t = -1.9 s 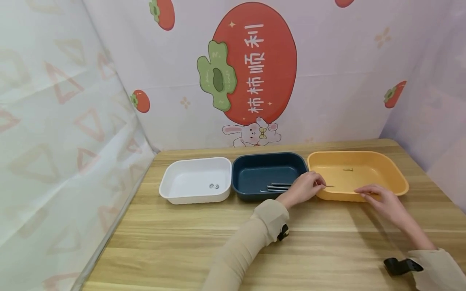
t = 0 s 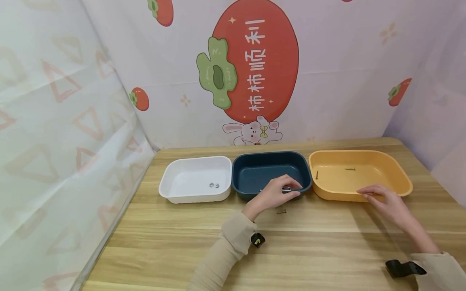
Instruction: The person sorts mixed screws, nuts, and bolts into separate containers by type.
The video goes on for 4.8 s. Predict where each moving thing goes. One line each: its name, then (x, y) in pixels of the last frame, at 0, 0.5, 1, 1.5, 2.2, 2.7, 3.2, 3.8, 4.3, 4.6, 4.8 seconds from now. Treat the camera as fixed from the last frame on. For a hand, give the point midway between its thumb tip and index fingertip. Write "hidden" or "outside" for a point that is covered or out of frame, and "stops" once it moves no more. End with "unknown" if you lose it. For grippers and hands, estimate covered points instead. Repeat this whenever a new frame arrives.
small dark screw: (281, 212) (281, 212) (281, 212) (281, 212) (282, 212) (282, 214) (284, 215) (287, 215) (298, 207) (304, 201) (307, 199)
left hand: (302, 193) (286, 201) (281, 209) (285, 214) (285, 215) (285, 216) (285, 216) (289, 216) (299, 207) (306, 202) (310, 200)

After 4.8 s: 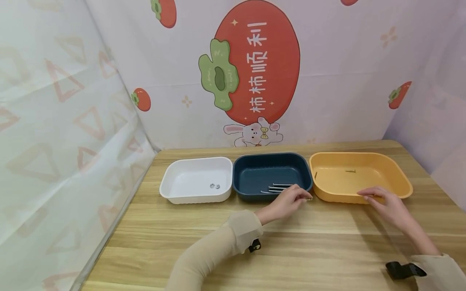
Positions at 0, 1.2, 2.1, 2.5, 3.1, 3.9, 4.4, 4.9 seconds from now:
small dark screw: (307, 200) (326, 188) (329, 184) (325, 188) stops
left hand: (310, 201) (328, 189) (333, 186) (334, 187) (328, 190) (316, 196) (302, 201) (290, 206)

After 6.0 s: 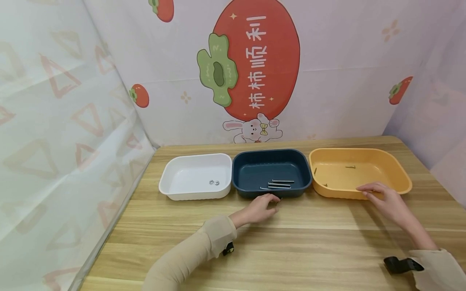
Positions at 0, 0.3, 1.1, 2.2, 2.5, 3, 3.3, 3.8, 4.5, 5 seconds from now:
small dark screw: hidden hidden hidden (286, 211) (288, 213) (288, 214) (291, 213) (299, 209) (316, 200) (322, 191)
left hand: (280, 206) (280, 206) (285, 209) (288, 215) (289, 215) (289, 214) (291, 214) (300, 211) (318, 202) (324, 192)

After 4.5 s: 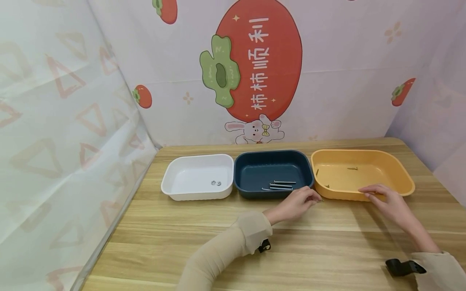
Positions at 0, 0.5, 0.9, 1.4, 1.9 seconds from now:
small dark screw: (317, 201) (324, 192) (330, 187) (332, 182) hidden
left hand: (320, 203) (326, 193) (329, 188) (334, 184) (334, 182)

